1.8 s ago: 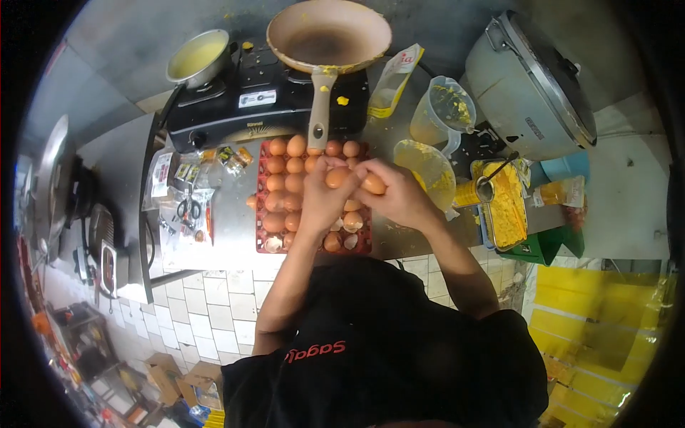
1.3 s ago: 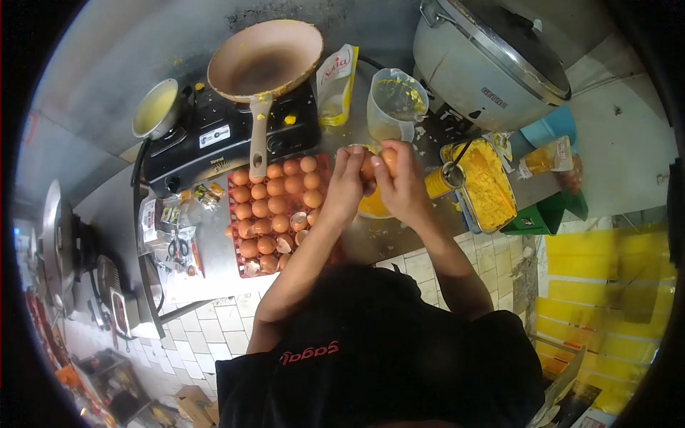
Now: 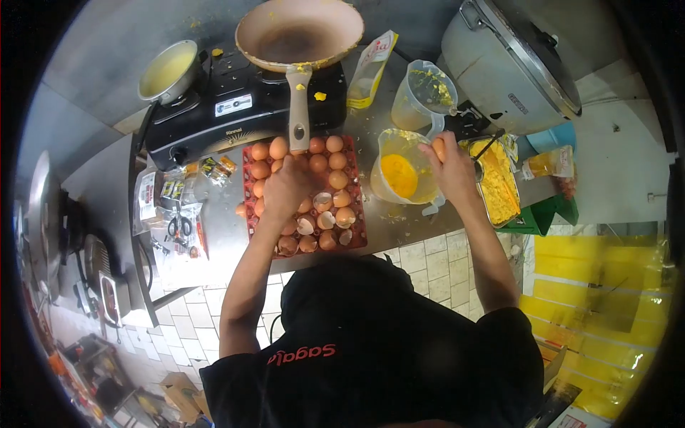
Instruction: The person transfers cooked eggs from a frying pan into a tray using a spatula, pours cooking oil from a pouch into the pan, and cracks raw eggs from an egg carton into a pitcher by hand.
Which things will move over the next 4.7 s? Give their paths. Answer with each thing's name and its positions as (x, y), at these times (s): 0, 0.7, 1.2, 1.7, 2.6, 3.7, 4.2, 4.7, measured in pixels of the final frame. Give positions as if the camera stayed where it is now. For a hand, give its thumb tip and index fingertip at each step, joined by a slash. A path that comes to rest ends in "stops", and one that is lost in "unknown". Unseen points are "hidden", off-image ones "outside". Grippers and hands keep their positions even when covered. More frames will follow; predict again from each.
brown egg: (299, 164) (311, 175) (391, 155) (415, 162) (430, 153) (259, 172) hidden hidden
brown egg: hidden (351, 181) (443, 153) (437, 161) (454, 162) (350, 180) (437, 172) (438, 161)
brown egg: hidden hidden hidden hidden hidden hidden (273, 181) (408, 157)
left hand: (311, 175)/(294, 167) (335, 172)/(320, 163) (382, 134)/(392, 142) (427, 144)/(409, 144) (423, 160)/(431, 145) (278, 190)/(273, 174) (285, 188)/(274, 170) (401, 145)/(407, 143)
right hand: (422, 147)/(440, 141) (343, 191)/(347, 156) (431, 154)/(441, 139) (420, 171)/(429, 153) (445, 165)/(453, 151) (340, 191)/(342, 174) (415, 179)/(426, 161) (427, 168)/(438, 144)

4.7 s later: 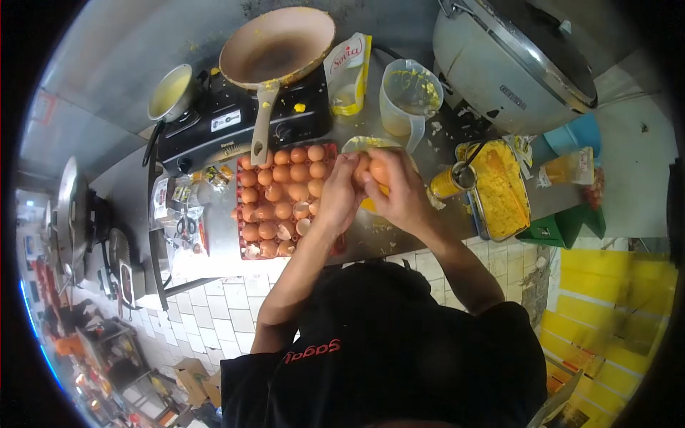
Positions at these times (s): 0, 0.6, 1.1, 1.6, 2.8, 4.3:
brown egg: (381, 170) (404, 158) (390, 163) (387, 156) hidden hidden
brown egg: (361, 167) (346, 167) (231, 195) hidden hidden hidden
brown egg: hidden hidden hidden (237, 193) (288, 191) hidden
brown egg: hidden hidden hidden hidden (321, 196) (398, 167)
left hand: (350, 155)/(362, 152) (340, 149)/(351, 157) (249, 196)/(232, 192) (251, 197)/(237, 189) (299, 188)/(300, 183) (252, 179)/(236, 172)
right hand: (371, 179)/(379, 152) (389, 168)/(401, 145) (373, 172)/(392, 156) (375, 158)/(391, 150) (309, 205)/(313, 178) (386, 171)/(399, 154)

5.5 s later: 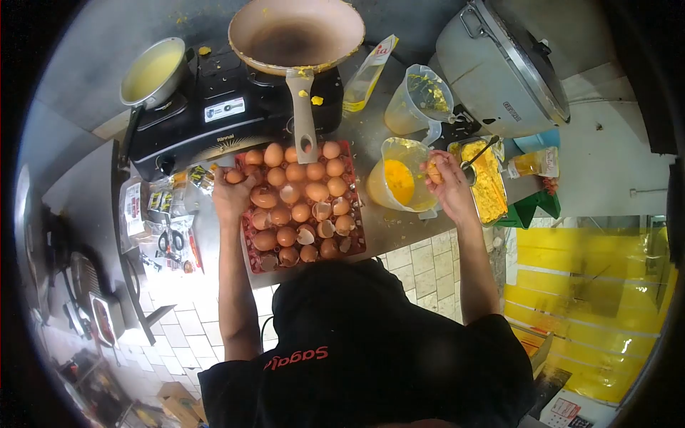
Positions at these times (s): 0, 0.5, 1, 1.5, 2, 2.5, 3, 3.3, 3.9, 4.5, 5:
brown egg: (436, 169) (441, 161) (439, 157) (431, 162) (432, 161) (433, 164) (439, 162) (446, 156) (447, 153) (454, 157) (459, 156)
brown egg: (234, 175) (235, 177) (228, 175) (221, 181) (219, 184) (222, 190) (225, 193) (224, 192) (225, 196) stops
brown egg: (253, 173) (256, 174) (249, 171) (243, 174) (241, 175) (243, 180) (246, 181) (246, 181) (247, 184) stops
left hand: (256, 172)/(235, 174) (256, 173)/(235, 174) (248, 169)/(228, 173) (242, 170)/(225, 175) (240, 174)/(223, 177) (241, 180)/(226, 181) (245, 183)/(229, 184) (245, 182)/(228, 184) (246, 187)/(229, 187) stops
right hand: (441, 158)/(431, 154) (439, 154)/(440, 151) (434, 155)/(440, 146) (428, 162)/(432, 152) (432, 157)/(436, 151) (436, 153)/(428, 152) (439, 152)/(433, 151) (439, 151)/(435, 150) (441, 142)/(440, 140) (459, 150)/(461, 142) (464, 154)/(471, 144)

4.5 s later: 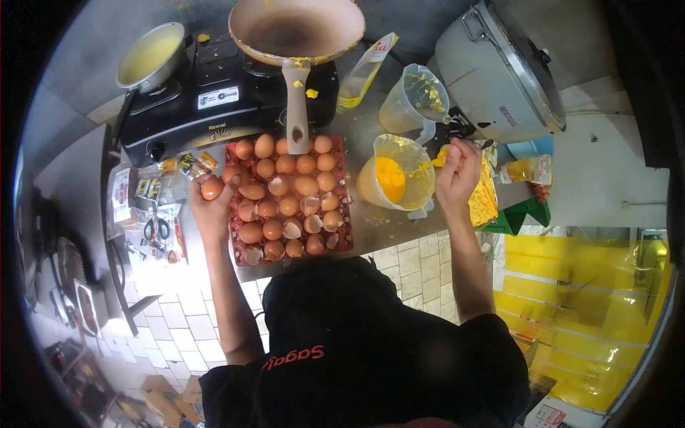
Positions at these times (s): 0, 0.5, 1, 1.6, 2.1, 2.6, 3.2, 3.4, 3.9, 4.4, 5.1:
brown egg: (447, 156) (453, 156) (448, 156) (346, 182) hidden hidden hidden hidden hidden hidden hidden
brown egg: (212, 187) (210, 189) (205, 196) (197, 214) (302, 207) (417, 171) hidden hidden hidden hidden hidden
brown egg: (234, 175) (234, 177) (227, 182) (217, 199) (334, 210) (437, 170) (438, 165) (436, 159) (428, 166) hidden hidden
brown egg: hidden hidden hidden hidden hidden hidden hidden (259, 160) (249, 160) (260, 201) (407, 170)
brown egg: hidden hidden hidden hidden hidden hidden hidden hidden hidden (291, 206) (430, 174)
left hand: (232, 178)/(215, 178) (232, 179)/(215, 180) (223, 186)/(207, 186) (210, 204)/(199, 201) (326, 209)/(303, 193) (408, 145)/(409, 157) (334, 178)/(320, 173) (279, 162)/(258, 150) (267, 166)/(252, 150) (284, 211)/(269, 188) (409, 149)/(411, 160)
right hand: (453, 150)/(455, 142) (458, 154)/(466, 144) (453, 152)/(453, 145) (343, 168)/(340, 171) (321, 222)/(311, 183) (424, 171)/(438, 149) (429, 165)/(437, 153) (426, 160)/(436, 153) (416, 163)/(421, 157) (303, 230)/(302, 180) (425, 172)/(437, 151)

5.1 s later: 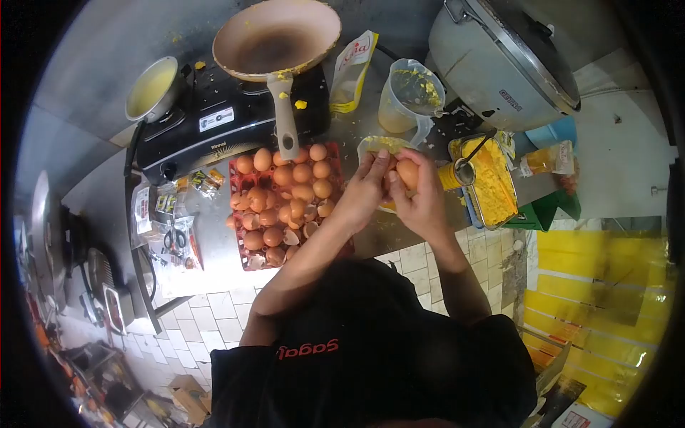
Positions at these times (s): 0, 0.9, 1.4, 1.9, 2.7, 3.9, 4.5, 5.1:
cooking oil pouch: (548, 159) (548, 159) (548, 159) (545, 159) (601, 175) (301, 44) (337, 35) (348, 36)
brown egg: (406, 173) (414, 154) hidden hidden hidden hidden hidden hidden
brown egg: hidden hidden (220, 215) (268, 209) (439, 188) (263, 139) (291, 120) (309, 127)
left hand: (381, 149)/(391, 160) (229, 183)/(239, 189) (207, 197)/(218, 195) (219, 233)/(232, 228) (451, 204)/(456, 123) (257, 106)/(287, 109) (288, 88)/(313, 94) (306, 95)/(325, 100)
right hand: (400, 172)/(412, 147) (408, 155)/(416, 145) (383, 178)/(389, 146) (553, 165)/(560, 160) (657, 176)/(657, 163) outside outside outside

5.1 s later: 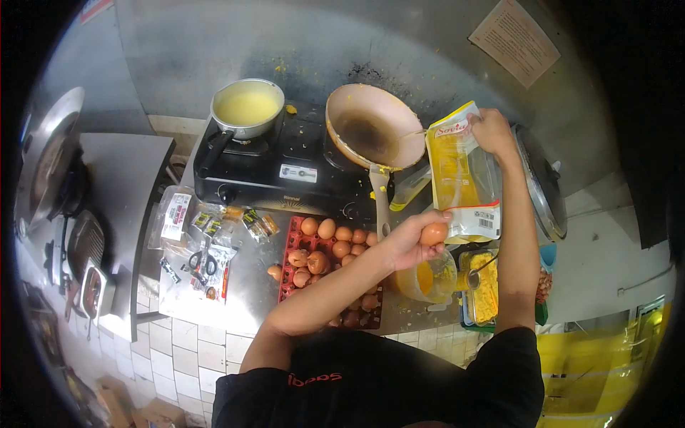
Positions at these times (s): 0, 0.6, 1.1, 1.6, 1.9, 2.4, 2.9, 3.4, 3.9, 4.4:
cooking oil pouch: (463, 177) (555, 150) (555, 311) (526, 282) stops
brown egg: (433, 233) (393, 263) (305, 303) (335, 314) (309, 315) (292, 285) (309, 275) (321, 294) (447, 265) (447, 276)
brown egg: hidden hidden hidden hidden hidden hidden hidden (359, 283) (477, 276) (467, 276)
left hand: (444, 214)/(447, 219) (396, 236)/(413, 234) (291, 292)/(302, 284) (328, 305)/(330, 295) (294, 310)/(307, 299) (280, 275)/(293, 270) (301, 263)/(310, 259) (315, 279)/(323, 273) (447, 255)/(449, 256) (458, 266)/(448, 260)
right hand: (472, 115)/(474, 119) (602, 158)/(595, 155) (578, 292)/(577, 291) (541, 283)/(539, 290) (547, 280)/(549, 275) (343, 254)/(352, 239) (339, 258)/(336, 238) (358, 286)/(359, 266) (463, 272)/(476, 262) (456, 281)/(459, 266)

